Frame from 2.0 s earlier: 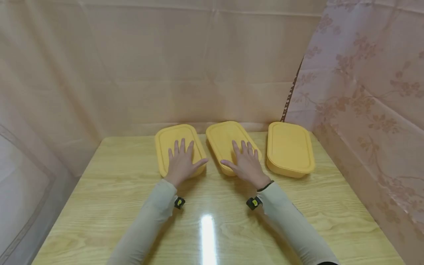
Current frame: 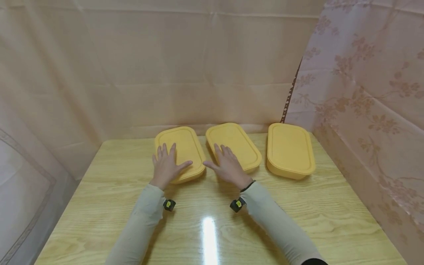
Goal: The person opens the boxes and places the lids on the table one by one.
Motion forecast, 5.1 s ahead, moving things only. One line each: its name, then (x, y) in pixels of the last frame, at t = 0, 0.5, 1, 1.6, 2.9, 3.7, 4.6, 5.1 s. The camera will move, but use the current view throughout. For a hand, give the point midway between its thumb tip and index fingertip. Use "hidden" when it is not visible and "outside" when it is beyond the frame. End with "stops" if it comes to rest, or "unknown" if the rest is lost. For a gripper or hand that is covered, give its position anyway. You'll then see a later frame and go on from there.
right hand: (210, 153) (205, 153) (200, 155) (198, 157) (200, 160) stops

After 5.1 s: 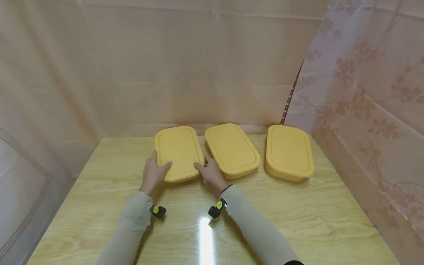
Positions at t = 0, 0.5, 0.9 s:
left hand: (162, 156) (160, 155) (154, 152)
right hand: (197, 160) (194, 162) (188, 163)

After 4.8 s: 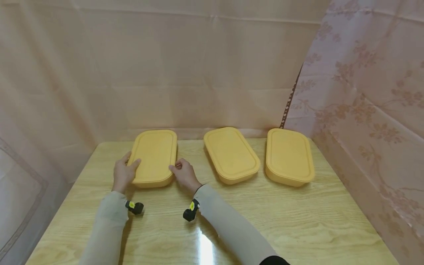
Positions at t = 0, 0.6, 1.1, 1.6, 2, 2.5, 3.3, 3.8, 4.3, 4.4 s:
left hand: (135, 154) (135, 154) (135, 154) (135, 155) (135, 156) (136, 158) (159, 167) (163, 174) stops

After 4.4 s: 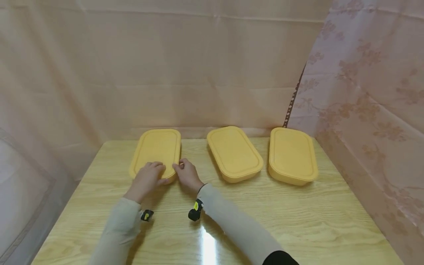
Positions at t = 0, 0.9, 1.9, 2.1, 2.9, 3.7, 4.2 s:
right hand: (176, 164) (175, 164) (172, 170) stops

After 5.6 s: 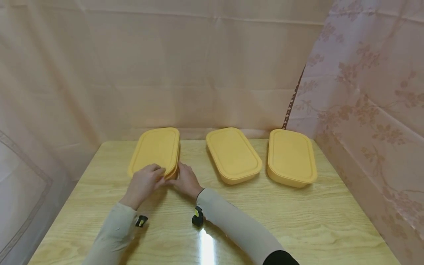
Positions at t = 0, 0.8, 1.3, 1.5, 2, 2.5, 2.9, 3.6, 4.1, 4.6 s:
yellow plastic lid: (155, 152) (152, 148) (148, 145) (146, 144) (139, 142) (133, 142) (128, 142) (123, 143) (121, 147) (123, 150)
left hand: (165, 175) (156, 167) (148, 163) (144, 161) (132, 159) (122, 158) (114, 159) (105, 159) (102, 161) (105, 164)

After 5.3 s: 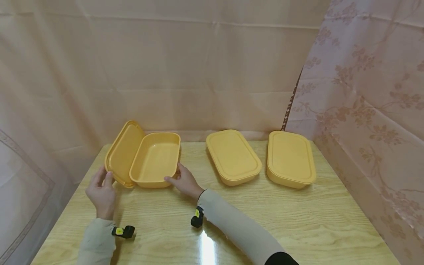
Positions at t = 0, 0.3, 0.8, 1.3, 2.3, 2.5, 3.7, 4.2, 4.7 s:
yellow plastic lid: (125, 154) (124, 154) (123, 154) (121, 155) (117, 158) (116, 159) (114, 163) (114, 166) (114, 168)
left hand: (109, 168) (108, 168) (104, 168) (99, 169) (91, 176) (91, 177) (91, 184) (92, 188) (92, 191)

